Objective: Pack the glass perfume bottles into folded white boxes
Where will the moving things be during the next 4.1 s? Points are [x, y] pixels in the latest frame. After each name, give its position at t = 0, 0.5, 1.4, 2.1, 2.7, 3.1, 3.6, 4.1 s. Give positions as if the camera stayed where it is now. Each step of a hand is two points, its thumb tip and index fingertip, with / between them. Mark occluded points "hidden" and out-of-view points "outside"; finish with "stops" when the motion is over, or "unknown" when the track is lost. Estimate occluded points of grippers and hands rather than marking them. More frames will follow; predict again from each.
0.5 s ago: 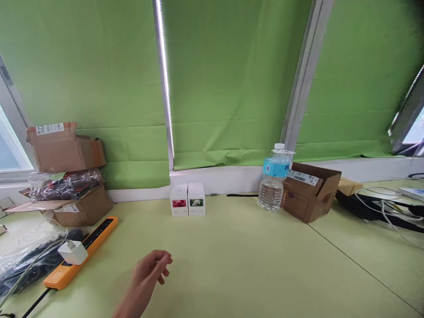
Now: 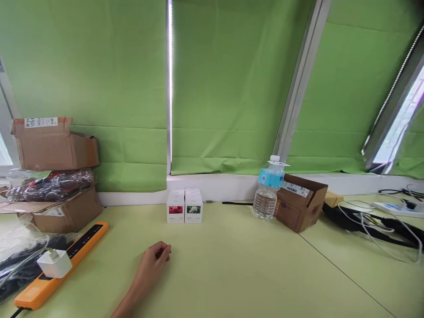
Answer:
white box with red flower picture: [176, 209] [176, 209] [175, 211] [173, 230] [198, 270] [193, 265] [193, 267] [192, 269]
left hand: [172, 247]/[167, 259] [168, 245]/[168, 257] [171, 244]/[168, 256] [156, 233]/[159, 243] [193, 288]/[192, 251] [191, 286]/[191, 255] [190, 280]/[188, 250] [186, 280]/[187, 249]

